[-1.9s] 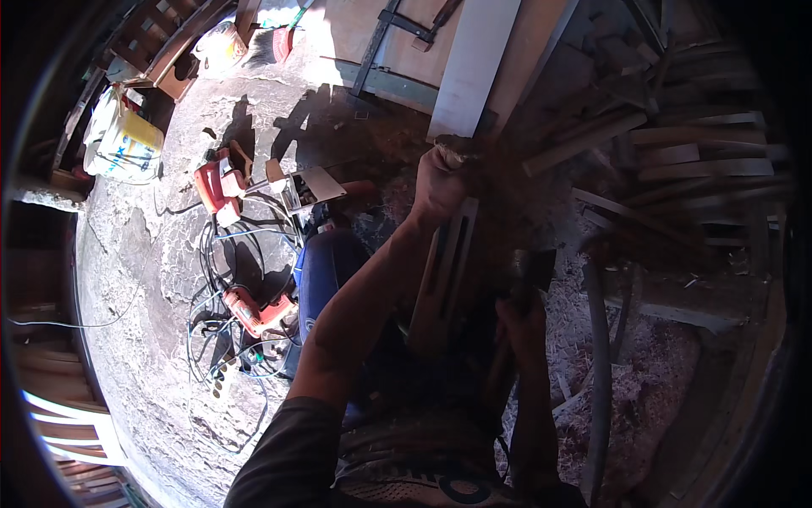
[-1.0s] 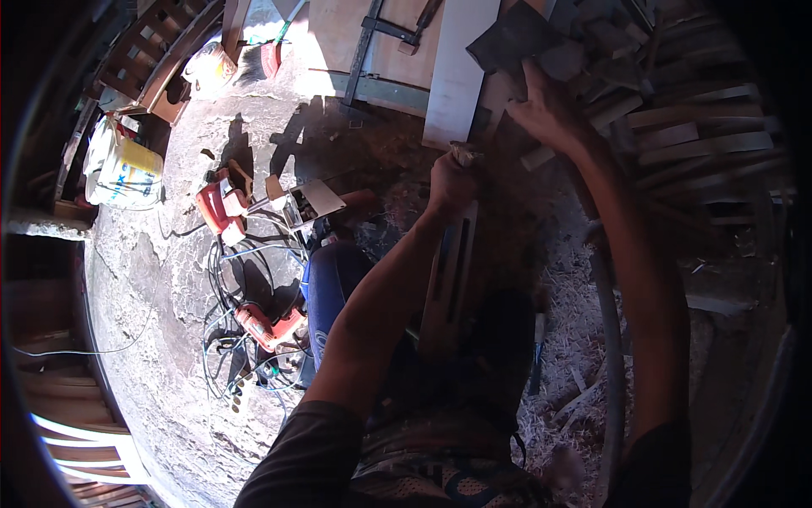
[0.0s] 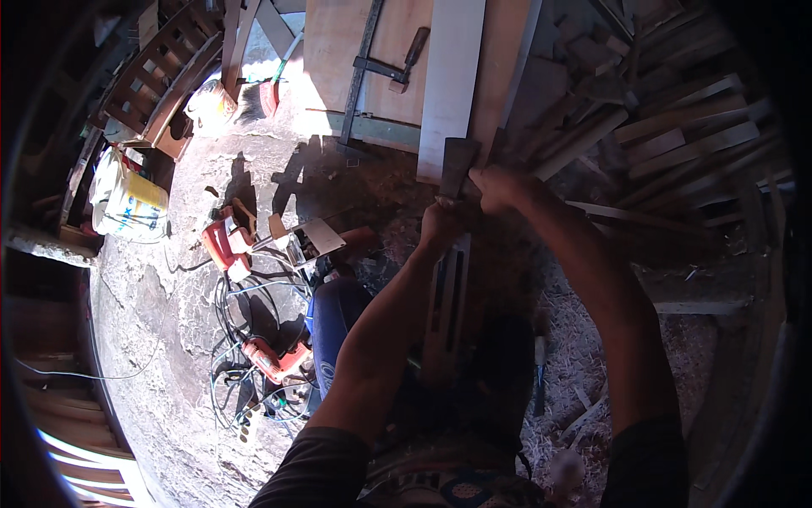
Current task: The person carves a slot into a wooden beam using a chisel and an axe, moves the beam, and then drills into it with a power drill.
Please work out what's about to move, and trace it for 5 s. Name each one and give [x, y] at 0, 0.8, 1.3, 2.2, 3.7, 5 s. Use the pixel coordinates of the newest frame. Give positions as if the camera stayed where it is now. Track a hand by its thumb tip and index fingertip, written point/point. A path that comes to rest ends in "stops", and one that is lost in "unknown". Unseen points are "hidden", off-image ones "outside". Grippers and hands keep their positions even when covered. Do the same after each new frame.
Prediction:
axe with dark steel head: [463, 169] [487, 146] [468, 191] [529, 312] [483, 337] [537, 341]
chisel with frayed, mushroomed handle: [447, 208] [455, 215] [446, 236] [416, 279] [433, 320] [444, 290]
left hand: [469, 210]/[469, 211] [477, 223]/[471, 222] [472, 243]/[467, 237] [456, 282]/[453, 276] [460, 319]/[460, 298] [476, 290]/[470, 285]
right hand: [495, 195]/[488, 176] [501, 179]/[497, 159] [493, 229]/[482, 195] [504, 348]/[519, 315] [496, 396]/[508, 352] [509, 373]/[527, 348]

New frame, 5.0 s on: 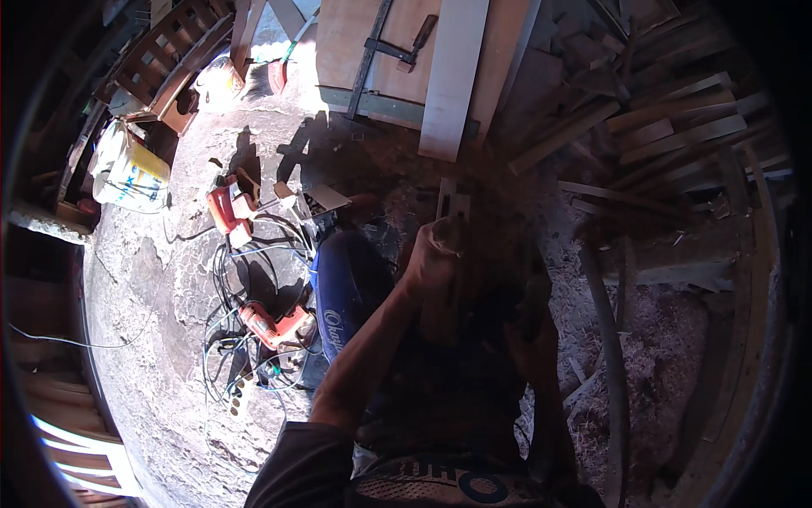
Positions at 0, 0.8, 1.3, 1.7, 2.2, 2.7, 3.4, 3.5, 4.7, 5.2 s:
axe with dark steel head: [533, 295] [536, 295] [461, 268] [540, 291] [571, 265] hidden hidden hidden [522, 295] [519, 295]
chisel with frayed, mushroomed handle: [445, 239] [420, 244] [426, 265] [392, 225] [523, 232] [558, 293] hidden hidden [557, 291] [557, 291]
chisel with smooth round wooden handle: [534, 338] [534, 338] [534, 338] [534, 338] [534, 338] [534, 338] hidden hidden [464, 147] [408, 130]
left hand: [475, 238]/[469, 234] [454, 253]/[449, 246] [464, 266]/[465, 259] [427, 222]/[423, 228] [557, 232]/[549, 231] [481, 324]/[480, 309] [487, 323]/[488, 312] [493, 322]/[495, 313] [482, 160]/[473, 134] [437, 141]/[411, 128]
right hand: [508, 326]/[523, 302] [509, 324]/[523, 305] [487, 319]/[488, 268] [519, 321]/[528, 296] [543, 286]/[555, 277] [554, 312]/[562, 308] [527, 340]/[536, 331] [531, 340]/[539, 334] [500, 312]/[512, 307] [497, 311]/[509, 309]

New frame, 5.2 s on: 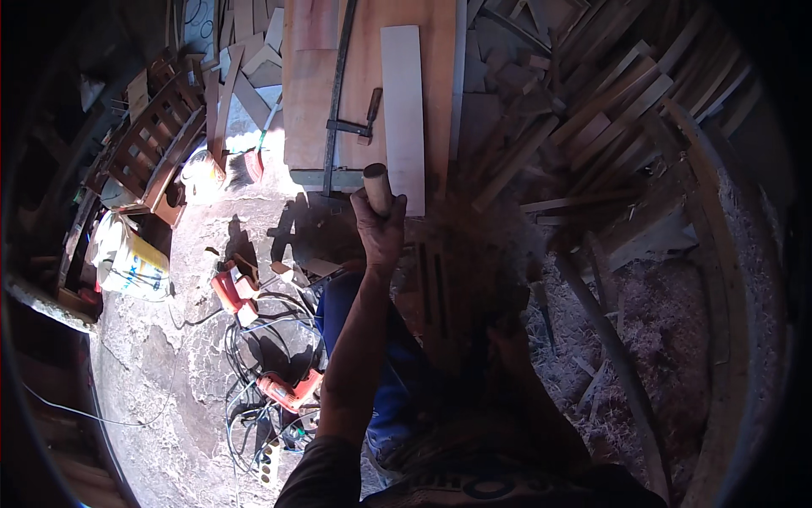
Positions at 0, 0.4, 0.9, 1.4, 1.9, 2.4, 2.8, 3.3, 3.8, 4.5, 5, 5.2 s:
axe with dark steel head: [505, 311] [503, 311] [502, 313] [499, 318] [496, 320] [503, 318] [505, 322] [502, 320] [499, 320] [478, 264] [447, 260] [446, 265]
chisel with smooth round wooden handle: [378, 194] [373, 200] [422, 211] [433, 230] [450, 258] [440, 247] [420, 229] [445, 242] [453, 254] [437, 263] hidden hidden
left hand: [402, 198]/[379, 192] [402, 202]/[390, 198] [446, 223]/[434, 201] [460, 240]/[451, 225] [476, 273]/[470, 247] [462, 259]/[453, 233] [442, 239]/[417, 221] [464, 253]/[456, 229] [473, 269]/[468, 243] [461, 279]/[459, 254] [459, 282]/[458, 262] [447, 279]/[447, 266]
right hand: [489, 330]/[500, 326] [487, 328]/[496, 316] [488, 325]/[496, 319] [485, 331]/[486, 334] [484, 328]/[485, 330] [491, 333]/[498, 318] [489, 338]/[498, 321] [485, 351]/[494, 323] [480, 352]/[488, 323] [480, 318]/[496, 266] [472, 313]/[469, 270] [472, 309]/[476, 260]

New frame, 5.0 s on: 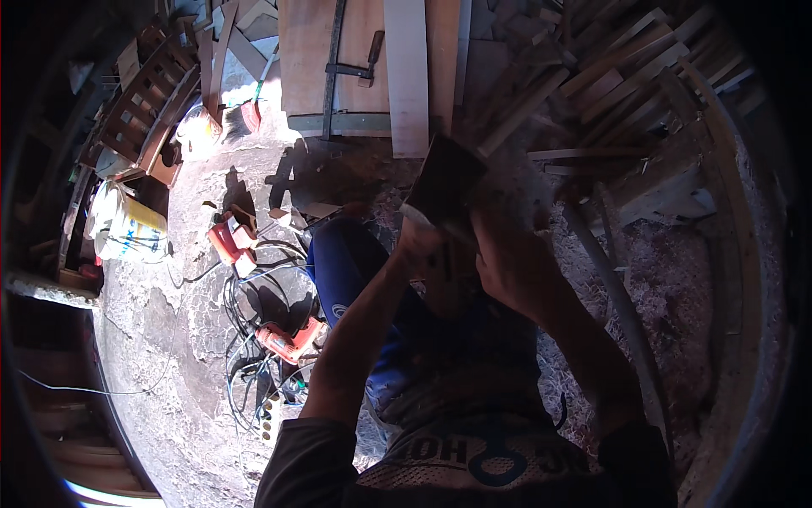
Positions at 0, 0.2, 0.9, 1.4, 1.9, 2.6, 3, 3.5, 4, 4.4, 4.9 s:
axe with dark steel head: [450, 193] [450, 194] [447, 205] [529, 234] [507, 238] [506, 232] [525, 236] [493, 194] [455, 190] [454, 192] [452, 203]
chisel with smooth round wooden handle: hidden hidden hidden [466, 180] [451, 209] [447, 192] [447, 180] [439, 186] hidden hidden hidden
left hand: [463, 222]/[461, 201] [450, 218]/[450, 204] [461, 234]/[459, 211] [492, 191]/[484, 171] [479, 220]/[471, 199] [471, 215]/[467, 201] [475, 184]/[472, 176] [468, 196]/[465, 180] [462, 214]/[463, 190] [461, 217]/[463, 192] [455, 200]/[455, 182]
right hand: [477, 252]/[474, 204] [478, 244]/[483, 189] [480, 253]/[475, 214] [505, 268]/[519, 228] [496, 281]/[503, 245] [490, 275]/[508, 224] [507, 272]/[525, 227] [497, 244]/[507, 198] [484, 244]/[481, 196] stops

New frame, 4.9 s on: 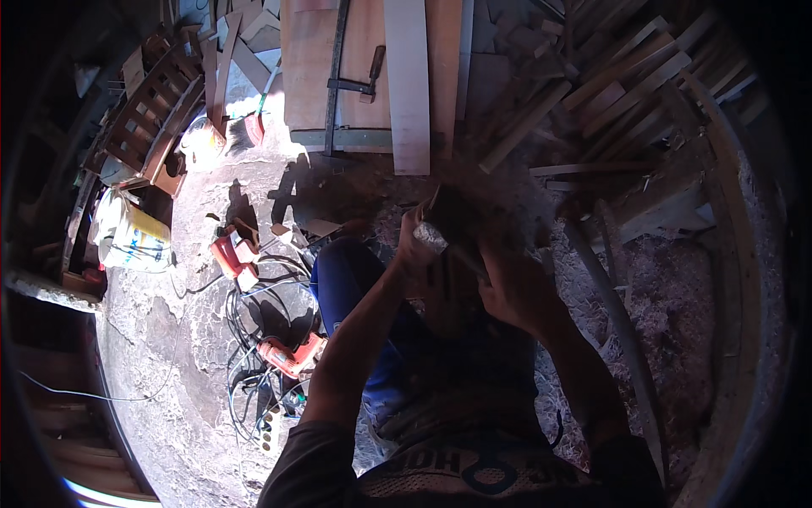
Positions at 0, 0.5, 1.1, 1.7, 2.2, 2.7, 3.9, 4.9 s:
axe with dark steel head: [452, 229] [510, 255] [524, 248] [457, 190] [487, 179] [485, 184] [453, 171] [519, 252]
chisel with smooth round wooden handle: hidden [464, 308] [444, 192] [443, 187] [441, 183] [443, 197] [436, 208] [451, 173]
left hand: [456, 223]/[456, 204] [475, 294]/[476, 280] [473, 199]/[468, 192] [463, 213]/[463, 191] [469, 196]/[464, 179] [466, 204]/[466, 190] [459, 216]/[462, 200] [474, 183]/[469, 174]
right hand: [484, 267]/[480, 222] [494, 294]/[505, 254] [505, 296]/[515, 252] [480, 249]/[483, 200] [490, 231]/[506, 172] [485, 239]/[498, 182] [482, 241]/[475, 195] [500, 294]/[513, 255]

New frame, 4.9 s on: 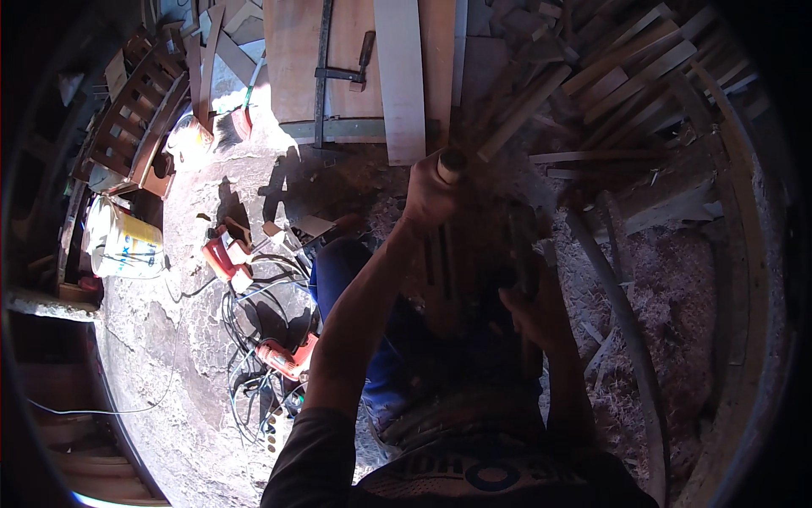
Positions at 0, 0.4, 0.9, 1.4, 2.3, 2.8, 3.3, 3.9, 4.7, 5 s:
axe with dark steel head: [523, 251] [514, 256] [460, 181] [452, 192] [446, 190] [429, 166] [447, 130] [469, 212] [487, 244] [529, 245]
chisel with smooth round wooden handle: [449, 168] [443, 174] hidden hidden hidden hidden [425, 191] [448, 256] [463, 312] [440, 175]
left hand: [474, 178]/[469, 168] [467, 182]/[461, 174] [471, 202]/[470, 174] [459, 209]/[460, 189] [462, 201]/[465, 177] [455, 196]/[456, 174] [456, 200]/[455, 181] [469, 242]/[469, 222] [472, 294]/[478, 277] [469, 187]/[465, 171]
right hand: [503, 296]/[517, 254] [499, 294]/[510, 254] [488, 241]/[488, 195] [487, 240]/[481, 195] [486, 240]/[478, 199] [477, 222]/[470, 171] [474, 211]/[474, 169] [482, 256]/[488, 211] [494, 290]/[500, 246] [509, 285]/[521, 246]

